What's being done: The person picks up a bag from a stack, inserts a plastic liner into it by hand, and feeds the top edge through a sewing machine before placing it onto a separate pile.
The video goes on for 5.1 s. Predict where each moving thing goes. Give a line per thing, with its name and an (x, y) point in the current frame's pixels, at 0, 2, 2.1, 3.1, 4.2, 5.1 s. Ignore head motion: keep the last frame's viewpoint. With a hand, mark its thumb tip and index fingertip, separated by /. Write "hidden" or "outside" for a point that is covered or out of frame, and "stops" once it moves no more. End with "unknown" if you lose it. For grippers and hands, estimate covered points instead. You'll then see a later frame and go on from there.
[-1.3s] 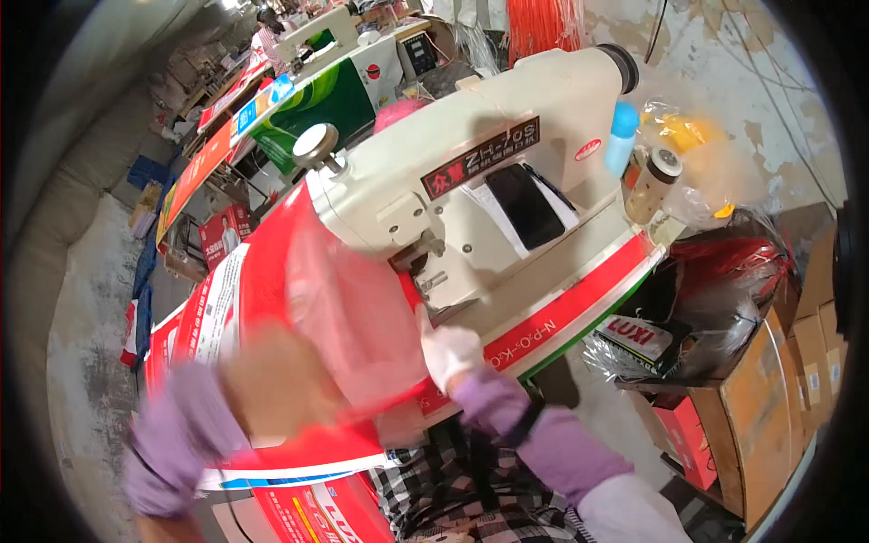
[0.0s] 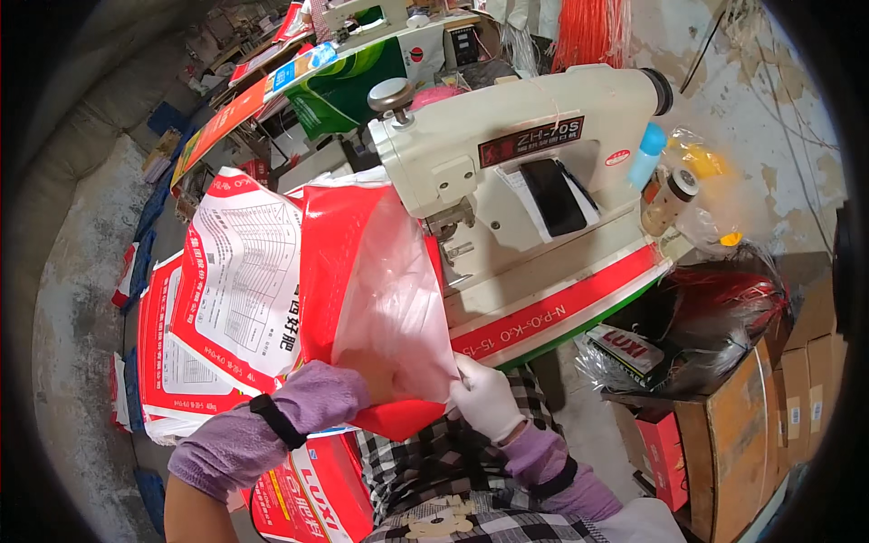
red and white LUXI bag with liner: (299, 292) (260, 278) (267, 310) (268, 355) (234, 338) (281, 509)
left hand: (414, 390)/(399, 370) (51, 303)/(56, 303) (105, 347)/(108, 342) (436, 476)/(445, 431) (297, 469)/(316, 453) outside
right hand: (454, 381)/(445, 360) (409, 376)/(403, 354) (417, 427)/(407, 416) (474, 412)/(472, 416) (365, 462)/(356, 458) (363, 426)/(366, 423)

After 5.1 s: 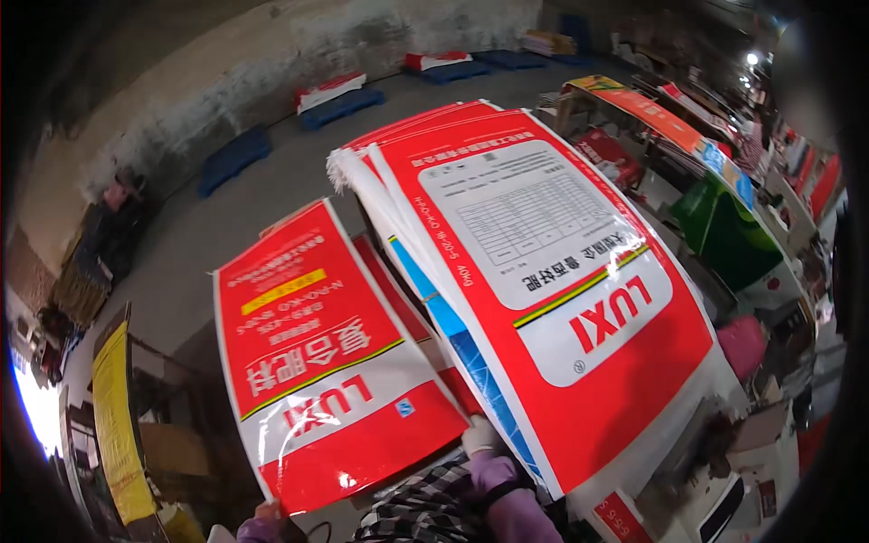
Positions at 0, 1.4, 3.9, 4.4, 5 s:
red and white LUXI bag with liner: (323, 356) (323, 327) stops
red and white LUXI bag with liner: (543, 258) (535, 238) (510, 281) (487, 275) (542, 377)
left hand: (276, 499)/(279, 497) (581, 445)/(579, 436) (396, 452)/(391, 450) (351, 355)/(366, 350) (686, 390)/(690, 395)
right hand: (470, 425)/(471, 423) (614, 488)/(606, 481) (640, 458)/(641, 452) (634, 452)/(642, 434) outside

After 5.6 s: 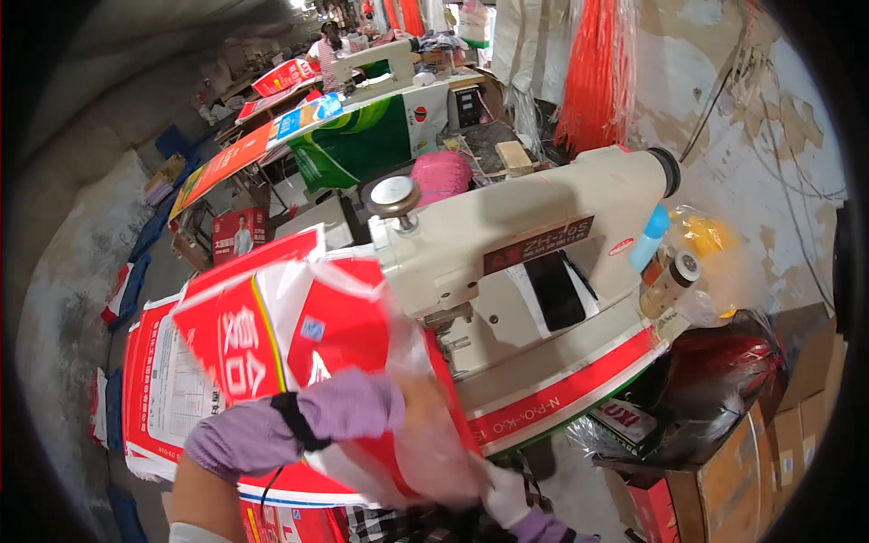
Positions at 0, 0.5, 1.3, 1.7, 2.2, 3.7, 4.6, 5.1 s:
red and white LUXI bag with liner: (319, 360) (272, 384) (281, 388) (279, 366) (265, 383) (272, 397) (300, 320) (230, 262)
left hand: (410, 362)/(419, 337) (392, 507)/(396, 516) (408, 536)/(407, 524) (415, 455)/(432, 473) (443, 506)/(446, 496) (456, 516)/(455, 506) (229, 252)/(230, 197) (101, 145)/(97, 143)
right hand: (483, 475)/(474, 452) (396, 451)/(384, 441) (423, 471)/(440, 435) (430, 417)/(429, 405) (442, 411)/(436, 394) (437, 394)/(452, 357) (441, 392)/(439, 366) (407, 427)/(404, 398)

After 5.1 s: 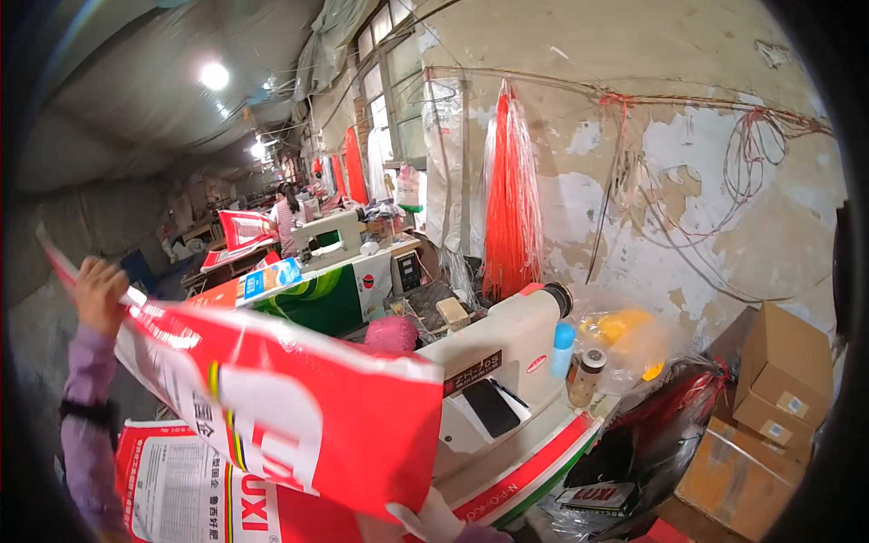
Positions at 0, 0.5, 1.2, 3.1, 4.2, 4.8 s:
red and white LUXI bag with liner: (251, 400) (222, 507) (257, 522) (206, 522) hidden hidden
left hand: (121, 281)/(119, 278) outside (391, 480)/(381, 461) outside unknown
right hand: (392, 505)/(385, 489) outside outside outside outside outside

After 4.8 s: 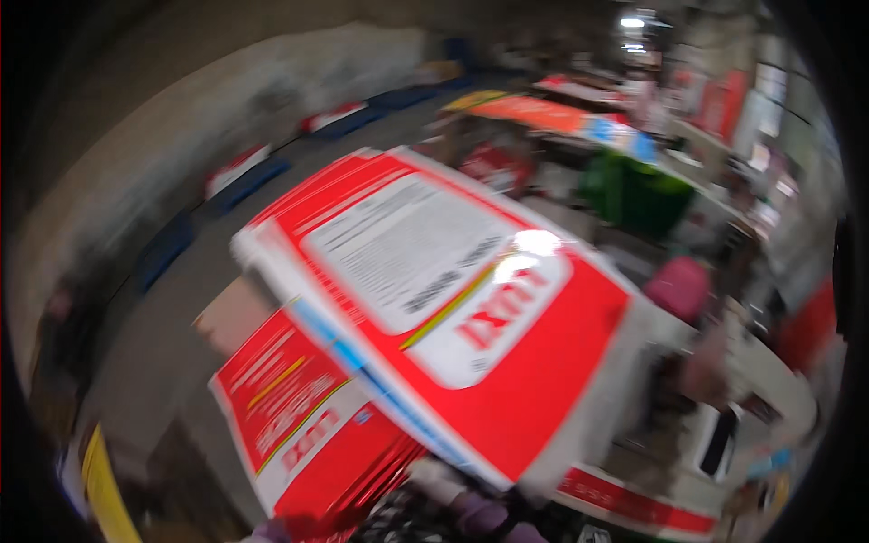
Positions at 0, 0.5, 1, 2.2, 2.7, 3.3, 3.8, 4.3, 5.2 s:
red and white LUXI bag with liner: (434, 278) (440, 267) (429, 275) (447, 282) (441, 318) (434, 320) (455, 323) (456, 348) (511, 353)
left hand: (288, 511)/(288, 509) (541, 460)/(538, 444) (547, 443)/(545, 441) (517, 450)/(504, 444) (329, 494)/(354, 489) (304, 474)/(319, 475) (558, 238)/(567, 232) (573, 345)/(585, 342) (635, 381)/(638, 383)
right hand: (416, 477)/(414, 471) (447, 531)/(445, 520) (553, 441)/(549, 439) (511, 466)/(501, 460) (606, 417)/(619, 416) (611, 420)/(616, 402) (568, 505)/(574, 484) unknown

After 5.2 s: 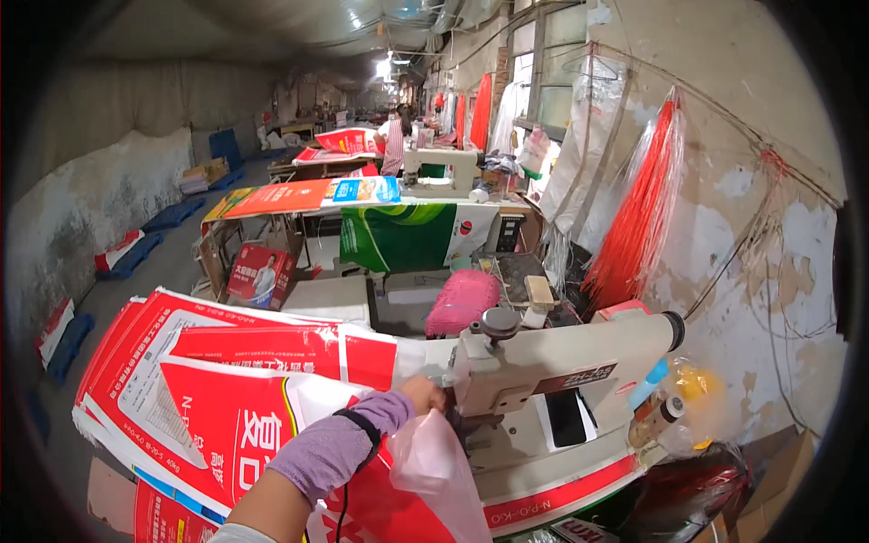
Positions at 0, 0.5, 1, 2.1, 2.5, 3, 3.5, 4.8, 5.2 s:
red and white LUXI bag with liner: (312, 441) (340, 486) (348, 420) (335, 448) (355, 420) (321, 430) (319, 423) (275, 423) (248, 441)
left hand: (436, 411)/(440, 410) (413, 415)/(427, 415) (427, 496)/(430, 493) outside outside/(405, 542) outside (413, 508)/(424, 509) (167, 388)/(177, 378) (404, 433)/(403, 424)
right hand: outside outside (466, 539)/(460, 524) (431, 531)/(450, 502) (431, 481)/(440, 467) (440, 529)/(443, 515) (442, 521)/(462, 488) outside outside

